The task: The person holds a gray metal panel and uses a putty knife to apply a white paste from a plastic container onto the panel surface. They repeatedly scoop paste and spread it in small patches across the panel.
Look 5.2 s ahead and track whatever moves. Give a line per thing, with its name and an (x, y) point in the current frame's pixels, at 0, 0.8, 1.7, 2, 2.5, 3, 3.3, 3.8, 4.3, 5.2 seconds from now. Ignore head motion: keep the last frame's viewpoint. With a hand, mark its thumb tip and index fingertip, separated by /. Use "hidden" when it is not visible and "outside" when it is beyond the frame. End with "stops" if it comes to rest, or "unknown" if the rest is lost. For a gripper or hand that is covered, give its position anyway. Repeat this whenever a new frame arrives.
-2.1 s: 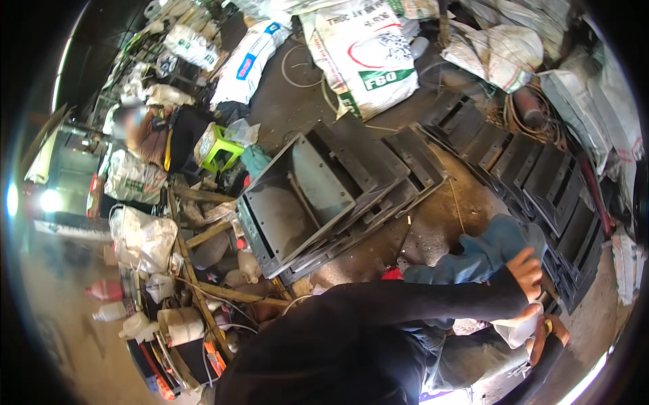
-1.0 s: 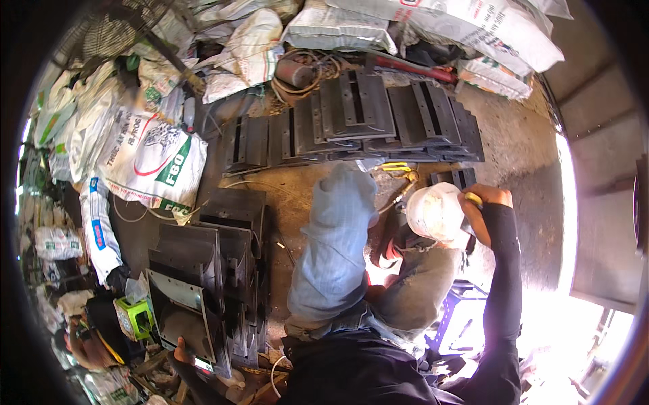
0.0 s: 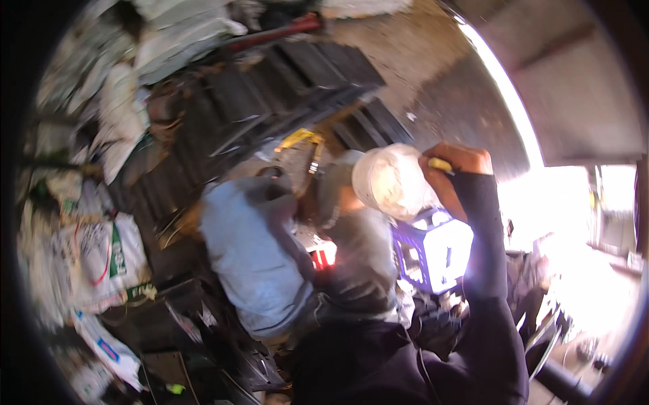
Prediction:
gray curved metal panel: (193, 377) (199, 278) (196, 276) (194, 276) (196, 276) (190, 264) (191, 266) (186, 262) (184, 262) (194, 275)
blue wiping cloth: (251, 253) (251, 253) (251, 253) (251, 253) (251, 253) (296, 240) (293, 218) (247, 264) (258, 261) (242, 186)
left hand: (179, 367)/(182, 364) (154, 305)/(157, 292) (159, 297)/(163, 278) (159, 294)/(163, 276) (150, 301)/(150, 276) (140, 272)/(128, 246) (159, 255)/(119, 215) (144, 258)/(122, 224) (139, 259)/(129, 223) (139, 254)/(140, 217)
right hand: (428, 166)/(429, 161) (467, 242)/(469, 243) (465, 240)/(468, 234) (465, 242)/(469, 236) (477, 235)/(480, 228) (293, 193)/(290, 199) (300, 169)/(282, 175) (225, 255)/(215, 232) (210, 245)/(208, 213) (220, 204)/(221, 180)

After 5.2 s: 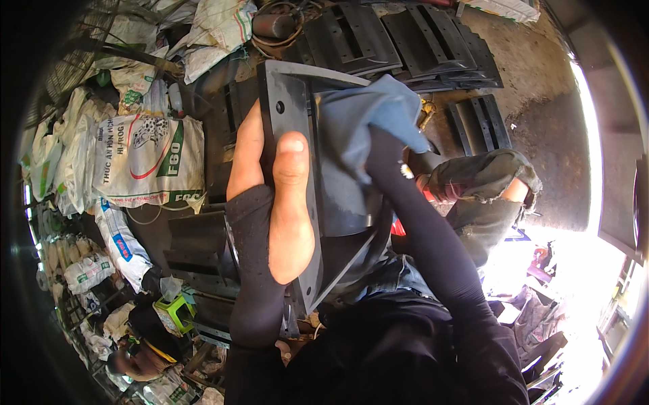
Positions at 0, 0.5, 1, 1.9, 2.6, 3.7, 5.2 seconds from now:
gray curved metal panel: (322, 192) (334, 194) (338, 175) (304, 186) (313, 157) (316, 170) (287, 170)
blue wiping cloth: (367, 122) (372, 140) (377, 173) (454, 190) (391, 198) (371, 116) (390, 201)
left hand: (293, 132)/(283, 95) (309, 138)/(303, 102) (305, 152)/(295, 103) (261, 294)/(243, 268) (157, 37)/(218, 15) (277, 164)/(254, 116) (193, 175)/(203, 142)
right hand: (341, 130)/(347, 107) (342, 145)/(356, 121) (337, 177)/(358, 148) (414, 182)/(422, 145) (358, 197)/(385, 158) (353, 116)/(383, 88) (376, 218)/(386, 188)

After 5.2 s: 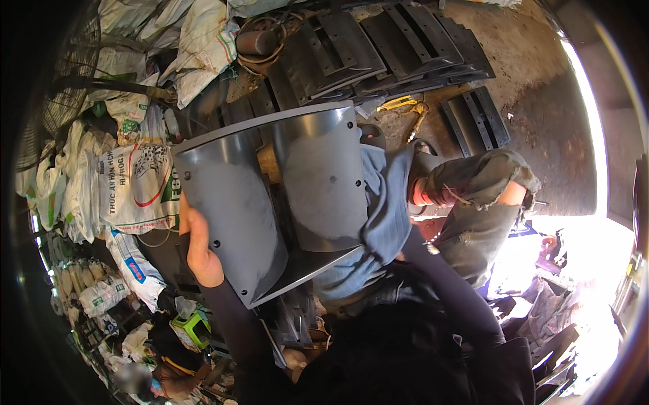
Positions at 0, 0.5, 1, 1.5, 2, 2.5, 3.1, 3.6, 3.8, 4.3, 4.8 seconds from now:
gray curved metal panel: (274, 197) (261, 220) (230, 285) (273, 204) (275, 203) (279, 202) (271, 201) (269, 200) (270, 202) (293, 207) (320, 199)
blue wiping cloth: (383, 213) (375, 188) stops
yellow air blow gun with hose: (421, 109) (423, 106) (431, 119) (457, 107) (536, 201) (376, 256) (441, 226) (310, 289) (306, 287) (458, 148) (472, 114)
left hand: (185, 213)/(193, 178) (160, 255)/(163, 237) (133, 319)/(140, 309) (190, 216)/(200, 197) (186, 200)/(206, 167) (190, 195)/(210, 163) (191, 197)/(193, 163) (165, 211)/(184, 161) (157, 220)/(181, 163) (231, 206)/(187, 159) (108, 230)/(200, 72)
right hand: (372, 230)/(379, 199) (414, 120)/(428, 123) (418, 136)/(423, 141) (452, 112)/(447, 116) (534, 200)/(520, 182) (387, 228)/(412, 202) (436, 225)/(453, 208) (340, 250)/(363, 223) (346, 236)/(368, 215) (443, 144)/(439, 149) (435, 138)/(442, 133)

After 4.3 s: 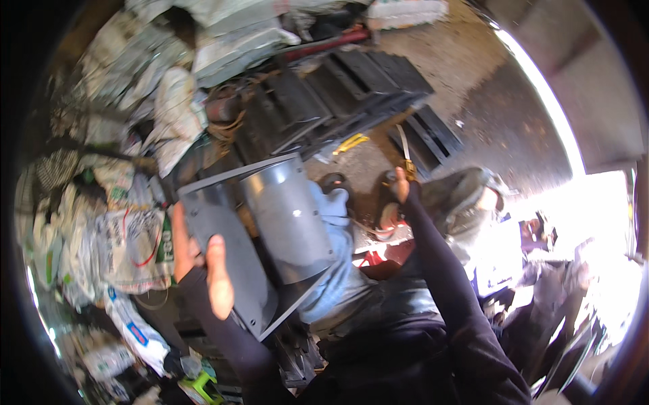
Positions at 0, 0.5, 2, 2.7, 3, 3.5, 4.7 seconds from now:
gray curved metal panel: (259, 238) (242, 287) stops
yellow air blow gun with hose: (409, 167) (403, 132) stops
left hand: (211, 240)/(176, 208) (127, 239)/(180, 144) (121, 231)/(177, 137) (129, 205)/(207, 134) (131, 202)/(207, 132) (134, 201)/(219, 130) (246, 213)/(254, 202)
right hand: (397, 168)/(396, 175) (383, 164)/(390, 159) (207, 359)/(202, 229) (227, 219)/(241, 157) (233, 170)/(241, 144) (219, 116)/(245, 86) (450, 194)/(457, 182)

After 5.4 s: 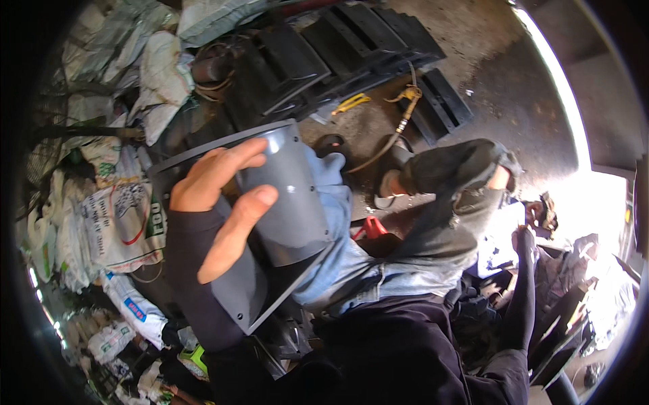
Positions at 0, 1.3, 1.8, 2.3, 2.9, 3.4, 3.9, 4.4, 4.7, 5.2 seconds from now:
white plastic paste container: hidden (270, 207) (262, 195) (260, 190) (264, 176) (262, 178) (258, 181) (258, 184) (262, 187) (276, 190)
yellow-handled putty knife: hidden (554, 306) (412, 285) (394, 276) (379, 277) (362, 276) (352, 263) (337, 260) (333, 264) (316, 280)
left hand: (259, 198)/(252, 149) (181, 145)/(270, 116) (185, 151)/(244, 105) (193, 146)/(240, 102) (187, 137)/(241, 98) (192, 137)/(240, 100) (187, 143)/(239, 102) (183, 142)/(239, 106) (183, 136)/(247, 107) (202, 130)/(264, 115)
right hand: (515, 231)/(517, 229) (594, 307)/(562, 259) (438, 317)/(418, 318) (426, 312)/(404, 301) (409, 306)/(390, 286) (389, 300)/(367, 279) (376, 295)/(358, 275) (365, 294)/(341, 274) (367, 295)/(341, 274) (344, 328)/(323, 314)

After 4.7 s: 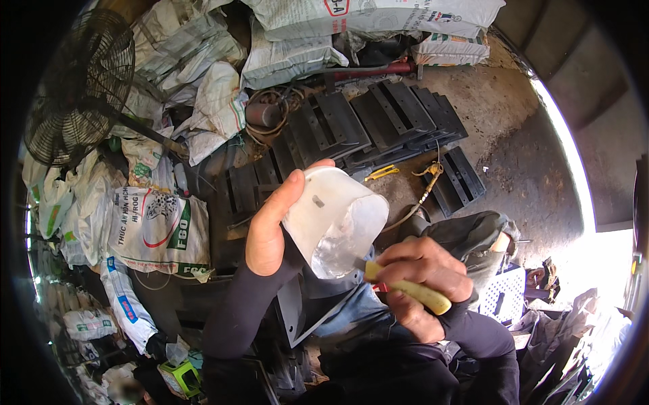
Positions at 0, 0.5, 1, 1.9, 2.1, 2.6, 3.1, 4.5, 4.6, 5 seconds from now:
white plastic paste container: (335, 221) (342, 225) (339, 226) (336, 223) (338, 221) (334, 212) (339, 215) (313, 167) (314, 167) (328, 170)
yellow-handled putty knife: (380, 273) (363, 288) (364, 292) (372, 290) (375, 283) (390, 321) (423, 293) (390, 248) (389, 250) (375, 261)
left hand: (289, 171)/(331, 165) (302, 172)/(340, 173) (299, 175)/(336, 171) (298, 172)/(336, 168) (296, 170)/(335, 165) (289, 165)/(327, 159) (300, 171)/(332, 161) (236, 135)/(278, 121) (235, 141)/(276, 127) (229, 157)/(269, 142)
right hand: (398, 297)/(386, 279) (376, 326)/(365, 310) (374, 334)/(369, 312) (385, 332)/(378, 313) (391, 319)/(387, 304) (397, 346)/(390, 344) (441, 317)/(436, 303) (420, 240)/(406, 241) (419, 237)/(404, 242) (398, 261)/(393, 255)

